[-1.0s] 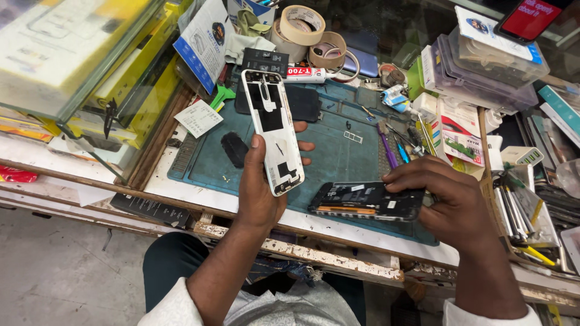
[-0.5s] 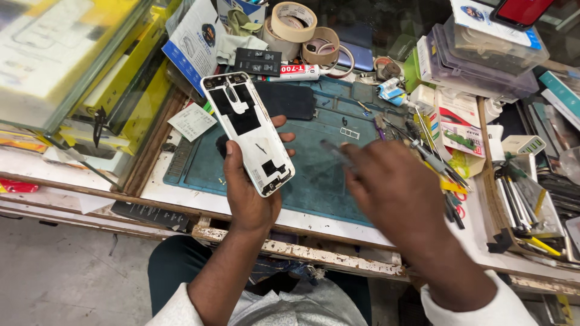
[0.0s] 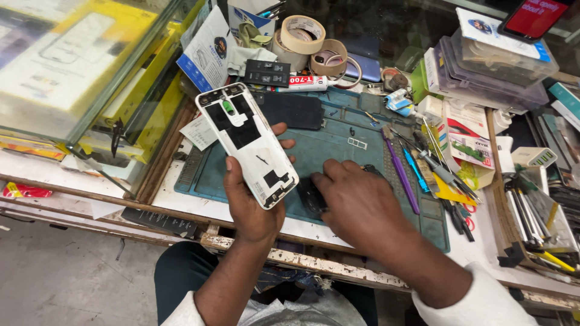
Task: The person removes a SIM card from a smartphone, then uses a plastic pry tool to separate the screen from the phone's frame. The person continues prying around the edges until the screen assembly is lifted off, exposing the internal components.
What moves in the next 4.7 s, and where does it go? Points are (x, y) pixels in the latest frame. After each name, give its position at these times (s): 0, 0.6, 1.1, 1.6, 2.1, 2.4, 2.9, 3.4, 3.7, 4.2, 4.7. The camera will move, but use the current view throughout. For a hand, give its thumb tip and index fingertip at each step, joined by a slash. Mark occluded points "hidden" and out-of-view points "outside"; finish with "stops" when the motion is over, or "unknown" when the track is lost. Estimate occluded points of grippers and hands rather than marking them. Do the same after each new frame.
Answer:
white phone back frame: (246, 145) (280, 147) (284, 148) (296, 151) (296, 162) (297, 164) (293, 163) (296, 164) (287, 158) (287, 156) (316, 153)
small white SIM tray: (357, 143) (357, 143) (357, 143) (357, 143) (357, 143) (357, 143) (357, 143) (357, 143) (357, 143) (356, 142) (333, 146)
left hand: (223, 157)/(257, 120) (254, 147)/(288, 120) (253, 146)/(293, 121) (293, 146)/(305, 138) (300, 141)/(304, 133) (302, 143)/(303, 138) (295, 141)/(297, 138) (301, 143)/(301, 140) (283, 139)/(290, 133) (262, 133)/(278, 127) (287, 140)/(299, 133)
right hand: (330, 215)/(315, 179) (341, 221)/(322, 197) (327, 178)/(325, 162) (326, 156)/(319, 121) (321, 167)/(314, 124) (322, 168)/(311, 133) (321, 171)/(312, 152) (314, 172)/(309, 128) (344, 145)/(343, 107) (364, 149)/(367, 142) (334, 151)/(337, 141)

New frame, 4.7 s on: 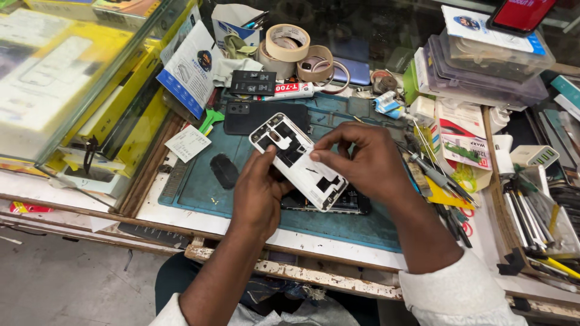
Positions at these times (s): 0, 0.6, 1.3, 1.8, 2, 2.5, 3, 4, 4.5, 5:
white phone back frame: (298, 161) (309, 141) (346, 129) (287, 121) stops
black phone screen assembly with battery: (324, 199) (324, 199) (324, 199) (324, 199) (324, 199) (324, 199) (324, 199) (329, 191) (302, 183) (298, 180)
small white SIM tray: (313, 154) (315, 144) (352, 131) (295, 120) (292, 119) stops
gray precision screwdriver: (432, 173) (432, 173) (432, 173) (432, 173) (432, 173) (432, 173) (435, 181) (397, 110) (382, 113) (355, 130)
left hand: (267, 150)/(281, 142) (282, 139)/(291, 123) (266, 115)/(269, 88) (237, 68)/(244, 57) (230, 60)/(236, 50) (244, 72)/(247, 65) (259, 95)/(265, 88) (306, 213)/(318, 171) (281, 201)/(299, 162) (281, 116)/(272, 107)
right hand: (314, 158)/(317, 148) (323, 182)/(325, 123) (359, 159)/(360, 113) (310, 147)/(303, 104) (302, 145)/(298, 99) (415, 111)/(413, 99) (423, 172)/(429, 166) (402, 105)/(405, 94) (372, 124)/(389, 84) (348, 144)/(355, 104)

